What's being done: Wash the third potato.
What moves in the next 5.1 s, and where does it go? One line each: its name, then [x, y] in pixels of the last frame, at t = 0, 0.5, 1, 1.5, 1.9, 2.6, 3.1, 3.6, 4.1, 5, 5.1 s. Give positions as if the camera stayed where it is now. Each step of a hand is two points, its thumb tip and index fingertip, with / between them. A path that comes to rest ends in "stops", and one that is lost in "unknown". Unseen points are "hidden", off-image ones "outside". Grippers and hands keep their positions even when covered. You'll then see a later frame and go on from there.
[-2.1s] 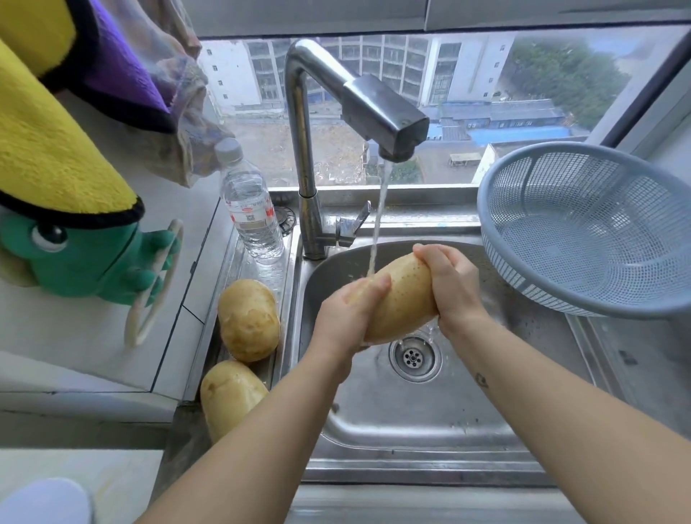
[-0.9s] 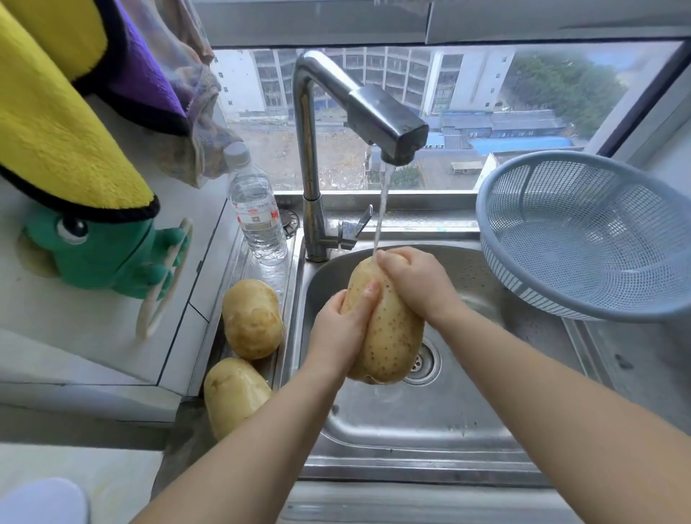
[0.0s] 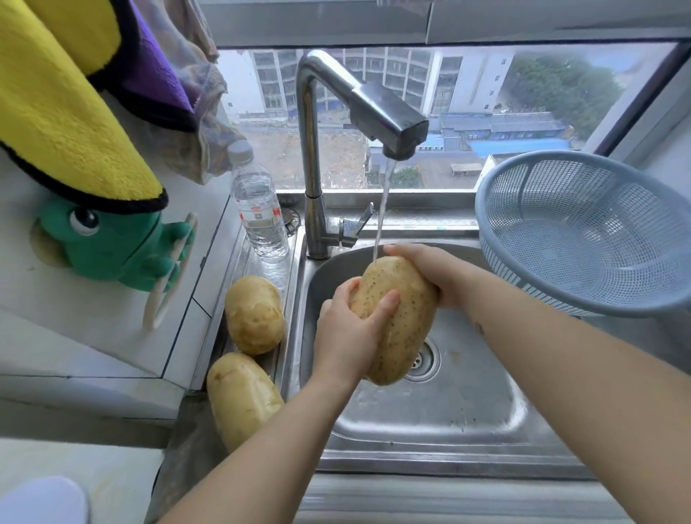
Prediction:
large speckled potato: [395, 319] [385, 312] [393, 293] [384, 311] [362, 314] [388, 294] [382, 308] [373, 309] [375, 307] [397, 292] [393, 288]
left hand: [397, 291]/[366, 274] [376, 254]/[388, 289] [364, 268]/[396, 300] [375, 279]/[391, 304] [356, 281]/[372, 305] [397, 278]/[387, 272] [355, 257]/[396, 309] [344, 262]/[383, 312] [350, 258]/[378, 309] [373, 233]/[378, 252] [374, 243]/[384, 262]
right hand: [377, 247]/[380, 275] [387, 258]/[383, 263] [419, 221]/[409, 249] [386, 249]/[377, 256] [368, 256]/[373, 251] [406, 242]/[390, 266] [372, 261]/[376, 244] [363, 263]/[351, 267] [360, 254]/[355, 259] [381, 312]/[398, 278] [387, 328]/[403, 272]

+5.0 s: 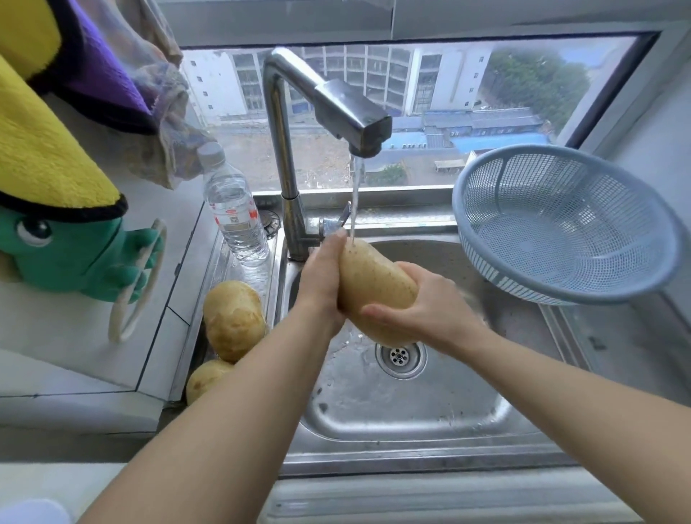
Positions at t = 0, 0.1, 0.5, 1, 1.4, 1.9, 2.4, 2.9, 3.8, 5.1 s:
large speckled potato: [377, 291] [372, 287] [384, 285] [375, 278] [382, 280] [380, 271] [384, 265] [395, 258] [384, 259] [367, 283]
left hand: [350, 232]/[357, 251] [352, 242]/[362, 260] [357, 236]/[374, 230] [340, 222]/[356, 226] [369, 258]/[362, 227] [357, 260]/[359, 222] [361, 259]/[368, 223] [366, 250]/[379, 222] [351, 245]/[365, 229] [344, 257]/[327, 240]
right hand: [360, 311]/[377, 276] [367, 327]/[381, 270] [377, 336]/[385, 259] [371, 321]/[376, 244] [383, 326]/[382, 247] [388, 312]/[383, 234] [395, 307]/[386, 230] [410, 297]/[400, 222] [398, 303]/[396, 224] [384, 244]/[358, 277]

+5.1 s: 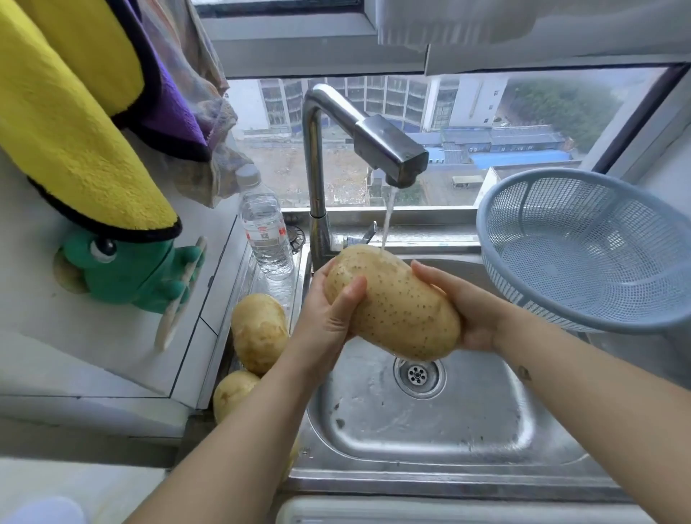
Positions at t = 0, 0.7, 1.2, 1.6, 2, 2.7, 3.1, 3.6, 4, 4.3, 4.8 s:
large speckled potato: [393, 303] [395, 303] [374, 288] [357, 263] [365, 272] [424, 310] [418, 298] [370, 302] [381, 317] [388, 326] [387, 354]
left hand: [374, 278]/[354, 259] [341, 266]/[376, 277] [341, 221]/[335, 229] [322, 186]/[319, 200] [314, 211]/[327, 221] [375, 272]/[391, 287] [382, 275]/[398, 291] [341, 273]/[378, 289] [352, 276]/[388, 293] [377, 275]/[400, 293] [388, 296]/[389, 281]
right hand: [411, 266]/[384, 296] [431, 254]/[405, 258] [379, 266]/[350, 287] [376, 268]/[345, 287] [408, 274]/[391, 297] [447, 260]/[429, 276] [413, 266]/[413, 239] [344, 269]/[346, 262] [412, 231]/[394, 237] [388, 213]/[374, 227] [382, 212]/[370, 225]

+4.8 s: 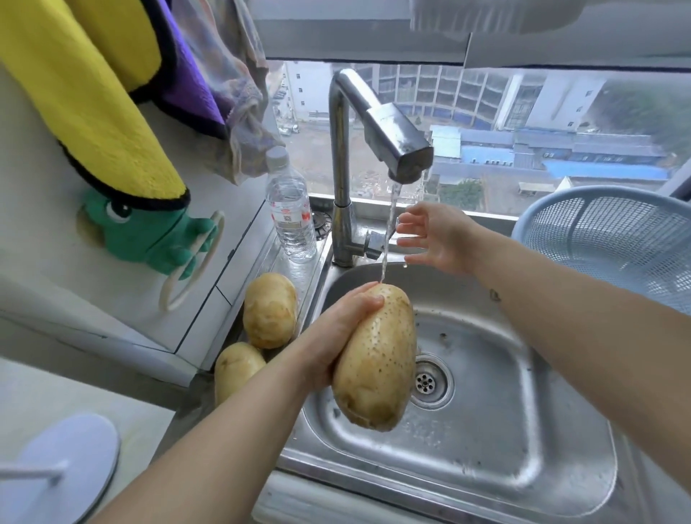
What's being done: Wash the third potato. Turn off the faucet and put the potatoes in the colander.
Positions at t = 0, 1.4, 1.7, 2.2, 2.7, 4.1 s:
large speckled potato: [376, 357] [347, 328] [354, 325] [425, 350] [448, 382] [639, 278]
chrome faucet lever: [383, 239] [370, 233] [377, 236] stops
left hand: [385, 299]/[395, 283] [348, 267]/[360, 294] [358, 267]/[366, 294] [405, 291]/[418, 316] [407, 323]/[381, 328] [558, 292]/[531, 274]
right hand: [405, 210]/[392, 222] [387, 182]/[368, 215] [397, 201]/[388, 224] [415, 331]/[401, 345] [429, 370]/[434, 353] [638, 313]/[659, 248]

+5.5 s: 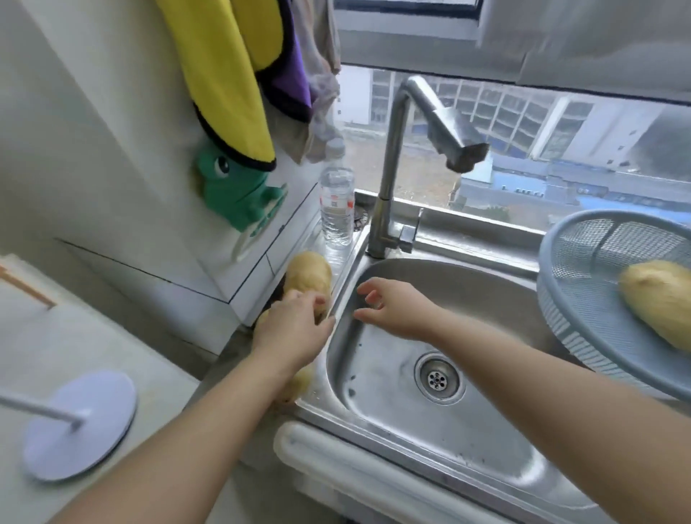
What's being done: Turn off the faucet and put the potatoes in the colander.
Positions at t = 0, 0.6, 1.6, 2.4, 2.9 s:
round golden-brown potato: [308, 280] [300, 284] [578, 307] [634, 354] [630, 353]
oblong pale yellow potato: [289, 365] [288, 362] [470, 302] [594, 284] [596, 274]
left hand: [335, 313]/[324, 296] [312, 352]/[275, 296] [482, 270]/[503, 289] [643, 266]/[585, 257] [626, 291]/[596, 243]
right hand: [352, 312]/[356, 290] [277, 279]/[316, 249] [588, 279]/[555, 286] [652, 376]/[620, 314] [638, 365]/[637, 323]

